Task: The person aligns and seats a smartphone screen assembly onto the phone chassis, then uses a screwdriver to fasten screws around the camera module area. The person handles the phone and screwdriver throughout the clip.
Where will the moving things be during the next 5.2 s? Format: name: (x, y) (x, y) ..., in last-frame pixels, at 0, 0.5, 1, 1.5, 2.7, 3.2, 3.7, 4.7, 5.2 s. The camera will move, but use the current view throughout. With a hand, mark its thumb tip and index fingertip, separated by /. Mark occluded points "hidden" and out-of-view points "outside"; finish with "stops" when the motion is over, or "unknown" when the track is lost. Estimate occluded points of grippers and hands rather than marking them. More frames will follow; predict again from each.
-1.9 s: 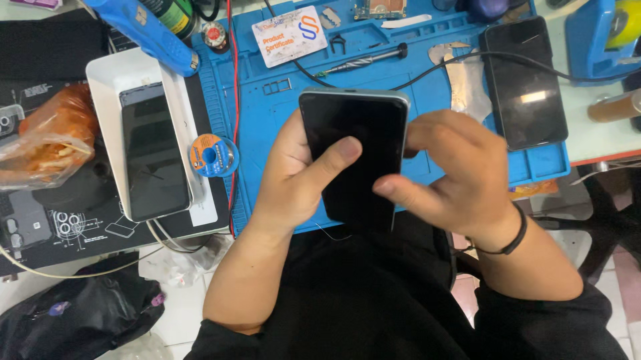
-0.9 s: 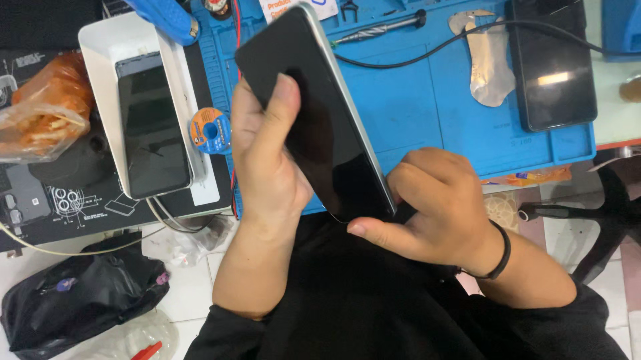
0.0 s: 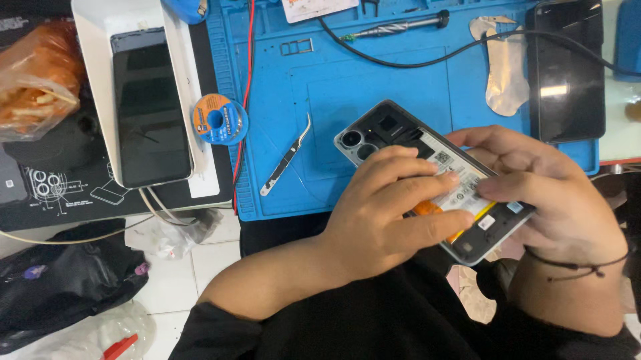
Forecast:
smartphone with open back: (435, 182) (414, 122) (403, 117) stops
silver precision screwdriver: (399, 26) (399, 26) (399, 26) (392, 29) (398, 129) (400, 158) (403, 180) (359, 74) (371, 78)
curved metal tweezers: (286, 158) (286, 158) (274, 123) (251, 139) stops
left hand: (455, 225)/(476, 219) (384, 211)/(363, 176) (292, 138)/(299, 129) (320, 165)/(309, 158) (326, 162)/(275, 118) (338, 180)/(283, 129) (339, 203)/(296, 164) (390, 166)/(348, 117) (391, 170)/(347, 117)
right hand: (491, 185)/(447, 147) (444, 104)/(420, 83) (420, 102)/(406, 81) (422, 39)/(421, 28) (422, 131)/(422, 117) (428, 161)/(427, 150) (432, 173)/(427, 181) (378, 64)/(381, 57) (417, 96)/(397, 64)

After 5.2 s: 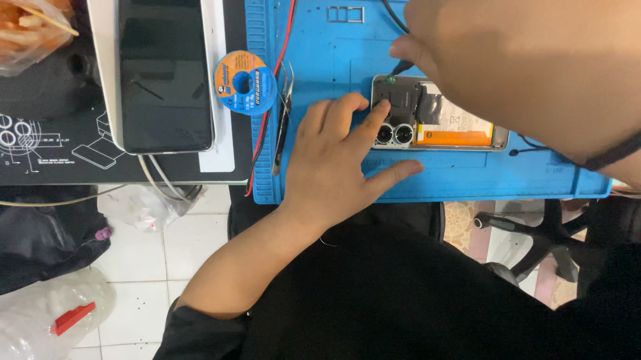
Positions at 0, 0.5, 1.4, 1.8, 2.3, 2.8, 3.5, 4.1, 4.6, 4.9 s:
silver precision screwdriver: (406, 65) (396, 70) (397, 73) (442, 46) (459, 112) (462, 124) (459, 139) (502, 123) (495, 105) (472, 118)
left hand: (418, 169)/(381, 105) (415, 172)/(377, 108) (415, 168)/(381, 104) (382, 135)/(368, 104) (392, 130)/(391, 112) (381, 135)/(377, 120) (387, 148)/(387, 134) (413, 166)/(398, 86) (406, 139)/(402, 104) (398, 141)/(392, 123)
right hand: (446, 93)/(430, 55) (450, 90)/(435, 46) (410, 62)/(437, 27) (442, 64)/(467, 34) (465, 118)/(490, 98) (468, 119)/(473, 116) (466, 137)/(468, 138) (499, 121)/(514, 113) (495, 96)/(512, 88) (481, 114)/(493, 115)

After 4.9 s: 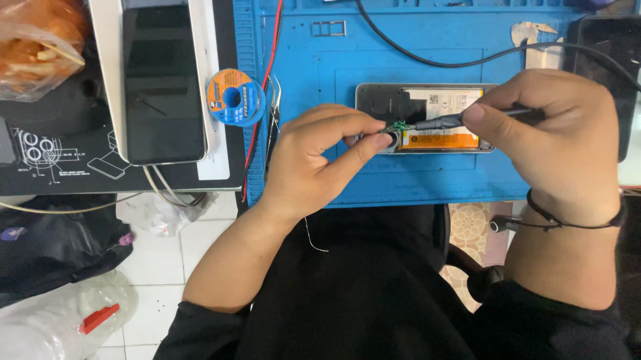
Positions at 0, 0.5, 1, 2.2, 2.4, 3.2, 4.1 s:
silver precision screwdriver: (461, 120) (447, 128) (457, 137) (432, 65) (428, 68) (406, 89) (407, 89)
left hand: (385, 145)/(378, 128) (371, 144)/(373, 122) (383, 151)/(382, 136) (413, 174)/(392, 103) (411, 175)/(392, 104) (403, 179)/(387, 103) (397, 166)/(387, 105)
right hand: (469, 116)/(482, 116) (461, 121)/(460, 124) (472, 130)/(473, 133) (439, 88)/(444, 55) (448, 91)/(442, 43) (481, 106)/(460, 78) (449, 115)/(439, 83)

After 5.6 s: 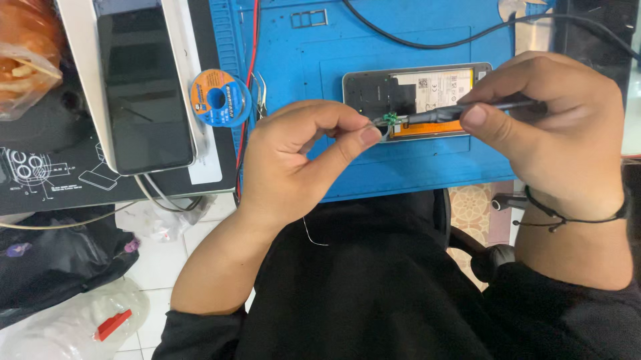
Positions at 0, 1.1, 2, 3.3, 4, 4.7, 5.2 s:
silver precision screwdriver: (461, 112) (455, 139) (427, 92) (404, 100) (427, 87) (461, 117) (444, 127)
left hand: (374, 136)/(368, 124) (389, 172)/(382, 131) (390, 150)/(379, 95) (389, 150)/(377, 96) (391, 147)/(375, 90) (395, 155)/(392, 132) (373, 148)/(375, 138)
right hand: (463, 114)/(478, 104) (488, 132)/(480, 126) (441, 93)/(448, 70) (419, 99)/(442, 68) (438, 90)/(450, 68) (466, 103)/(470, 120) (454, 113)/(451, 127)

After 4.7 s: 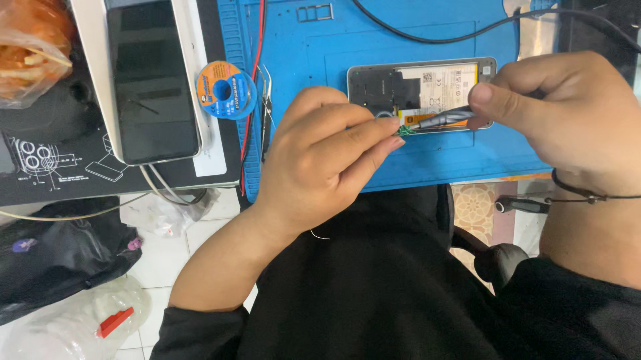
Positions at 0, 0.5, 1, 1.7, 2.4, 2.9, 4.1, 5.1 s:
silver precision screwdriver: (466, 113) (449, 122) (434, 117) (449, 93) (377, 101) hidden (373, 97) (460, 102)
left hand: (400, 148)/(397, 124) (377, 141)/(380, 131) (355, 137)/(354, 120) (367, 150)/(322, 43) (368, 141)/(360, 105) (371, 140)/(348, 64) (372, 142)/(352, 68) (385, 139)/(376, 112)
right hand: (472, 98)/(475, 116) (460, 108)/(456, 122) (454, 106)/(446, 120) (455, 99)/(478, 82) (392, 106)/(399, 87) (383, 97)/(397, 73) (400, 90)/(399, 60) (471, 97)/(482, 93)

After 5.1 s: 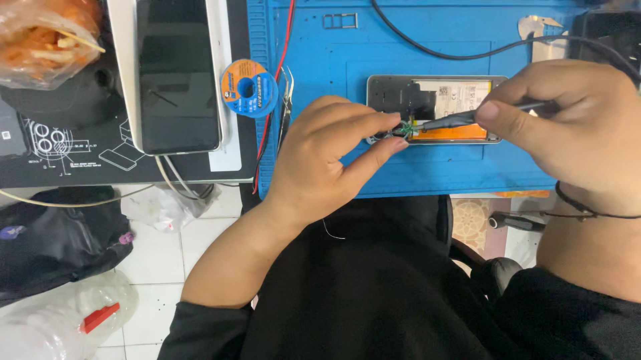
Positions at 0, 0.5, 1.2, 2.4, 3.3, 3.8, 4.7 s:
silver precision screwdriver: (471, 117) (462, 130) (445, 142) (437, 104) (404, 107) (395, 107) (390, 115)
left hand: (399, 147)/(393, 120) (395, 153)/(391, 134) (380, 152)/(380, 145) (384, 158)/(352, 55) (387, 153)/(372, 73) (382, 150)/(370, 73) (379, 151)/(369, 79)
right hand: (482, 113)/(492, 110) (465, 127)/(475, 126) (458, 137)/(455, 143) (449, 117)/(458, 97) (420, 117)/(415, 95) (402, 94)/(413, 68) (398, 109)/(399, 83)

